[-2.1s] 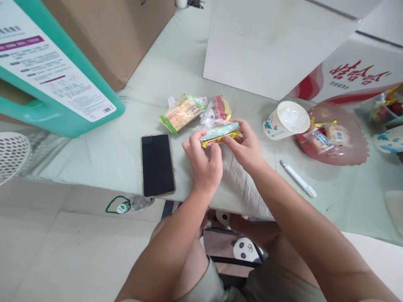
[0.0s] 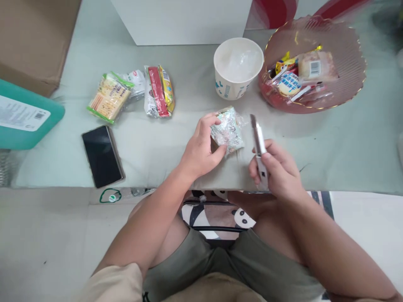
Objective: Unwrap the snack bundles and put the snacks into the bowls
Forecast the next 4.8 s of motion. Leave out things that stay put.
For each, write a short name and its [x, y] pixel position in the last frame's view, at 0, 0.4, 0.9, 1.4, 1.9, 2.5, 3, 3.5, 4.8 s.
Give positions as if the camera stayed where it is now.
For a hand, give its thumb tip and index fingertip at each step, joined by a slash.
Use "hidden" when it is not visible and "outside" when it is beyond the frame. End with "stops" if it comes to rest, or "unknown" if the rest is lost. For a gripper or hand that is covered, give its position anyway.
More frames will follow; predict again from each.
mint-green and yellow snack packets: [227, 130] [232, 130] [217, 120] [198, 108] [204, 118] [219, 140] [218, 142] [233, 138] [227, 134]
clear plastic wrap: [229, 131] [233, 132] [219, 122] [196, 108] [199, 116] [220, 137] [221, 139] [230, 135] [223, 132]
white utility knife: [259, 151] [243, 149] [236, 149] [232, 149] [269, 138] [272, 142] stops
left hand: [224, 147]/[221, 124] [226, 149]/[226, 134] [219, 138]/[209, 123] [195, 120]/[175, 108] [190, 121]/[180, 112] [213, 145]/[213, 127] [206, 131]/[207, 136] [186, 125]/[188, 131] [180, 115]/[176, 122]
right hand: [259, 149]/[256, 154] [237, 152]/[237, 160] [231, 155]/[231, 163] [233, 158]/[231, 166] [268, 144]/[270, 134] [226, 152]/[227, 137] [236, 156]/[233, 157] [282, 142]/[271, 143] [262, 139]/[258, 138]

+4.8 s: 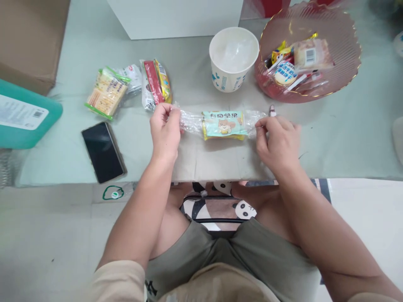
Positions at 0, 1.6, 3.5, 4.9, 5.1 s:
mint-green and yellow snack packets: [224, 125] [219, 132] [295, 59] stops
clear plastic wrap: [220, 123] [214, 142] [231, 142] [224, 132] [221, 135]
left hand: [178, 108]/[174, 115] [191, 99]/[191, 113] [190, 106]/[189, 110] [195, 97]/[199, 110] [192, 91]/[200, 108]
right hand: [259, 129]/[255, 129] [224, 145]/[217, 122] unknown

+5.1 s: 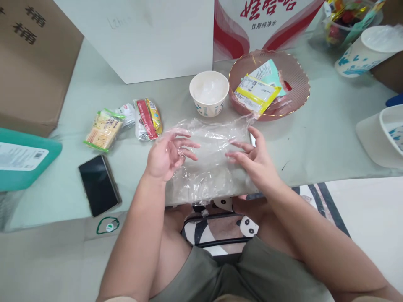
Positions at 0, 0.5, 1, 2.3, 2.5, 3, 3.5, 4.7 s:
clear plastic wrap: [208, 158] [217, 160] [216, 150] [211, 157] [212, 166] [208, 150] [215, 147] [206, 193]
left hand: [177, 126]/[186, 137] [186, 141]/[188, 143] [173, 140]/[177, 138] [169, 139]/[165, 143] [165, 138]/[163, 144] [163, 125]/[158, 129] [183, 142]/[177, 140] [191, 164]/[196, 134]
right hand: [234, 152]/[244, 130] [266, 133]/[257, 138] [259, 138]/[258, 135] [258, 145]/[259, 145] [266, 145]/[268, 155] [244, 153]/[253, 148] [248, 146]/[252, 141] [220, 182]/[215, 160]

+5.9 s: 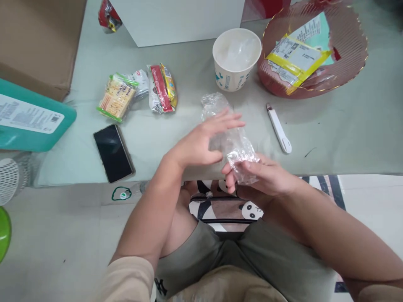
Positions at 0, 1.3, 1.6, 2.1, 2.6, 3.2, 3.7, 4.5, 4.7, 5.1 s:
clear plastic wrap: [230, 141] [262, 135] [239, 130] [252, 133] [254, 132] [251, 138] [238, 144] [235, 135] [239, 137] [240, 136]
left hand: [230, 150]/[245, 128] [219, 105]/[254, 115] [236, 134]/[234, 94] [231, 152]/[245, 113] [236, 157]/[234, 161] [255, 148]/[259, 143] [245, 148]/[242, 143] [245, 142]/[236, 134] [250, 145]/[238, 140] [250, 138]/[235, 143]
right hand: [242, 165]/[222, 173] [235, 171]/[228, 168] [235, 168]/[229, 168] [243, 158]/[235, 125] [252, 155]/[238, 124] [241, 154]/[240, 157] [238, 159]/[240, 164] [241, 145]/[240, 129] [241, 142]/[239, 135] [239, 134]/[238, 135]

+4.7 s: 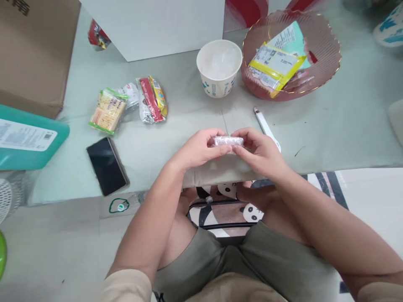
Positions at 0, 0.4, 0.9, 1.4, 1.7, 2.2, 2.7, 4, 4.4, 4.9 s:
clear plastic wrap: [228, 142] [228, 141] [213, 141] [212, 61] [213, 65] [215, 71] stops
white utility knife: [266, 129] [266, 129] [266, 129] [266, 129] [266, 129] [266, 129] [266, 129] [266, 129] [255, 121] [238, 139]
wrapped red and yellow snack bundle: [152, 100] [152, 100] [152, 100] [152, 100] [152, 100] [149, 97] [197, 126] [212, 136] [207, 133] [206, 130]
left hand: [238, 150]/[228, 145] [236, 143]/[225, 148] [215, 146]/[212, 146] [211, 144]/[212, 145] [211, 147]/[214, 148] [124, 117]/[121, 122] [144, 112]/[144, 126] [219, 143]/[211, 118] [215, 139]/[201, 107] [213, 138]/[210, 121]
right hand: [230, 147]/[228, 140] [226, 140]/[228, 140] [215, 146]/[214, 144] [214, 62]/[219, 57] [219, 79]/[228, 77] [151, 125]/[137, 103] [190, 126]/[192, 116] [254, 131]/[257, 113] [250, 136]/[253, 132] [233, 130]/[232, 139]

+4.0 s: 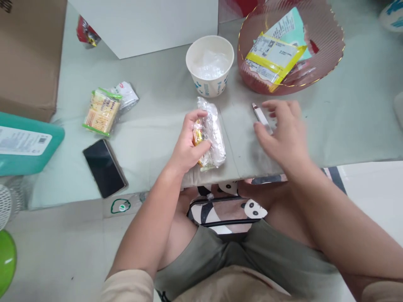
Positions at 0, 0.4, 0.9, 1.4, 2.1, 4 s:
white utility knife: [263, 121] [253, 118] [236, 138] [235, 138] [224, 151] [269, 131]
wrapped red and yellow snack bundle: [209, 134] [204, 131] [203, 128] [206, 126] [193, 119] [210, 130]
left hand: [216, 142]/[207, 116] [212, 138]/[196, 105] [210, 136]/[207, 120] [210, 138]/[212, 120] [203, 129]/[196, 112] [206, 125]/[205, 102]
right hand: [253, 128]/[255, 109] [249, 134]/[251, 129] [230, 128]/[230, 137] [226, 128]/[222, 133] [214, 143]/[211, 146] [222, 152]/[218, 150]

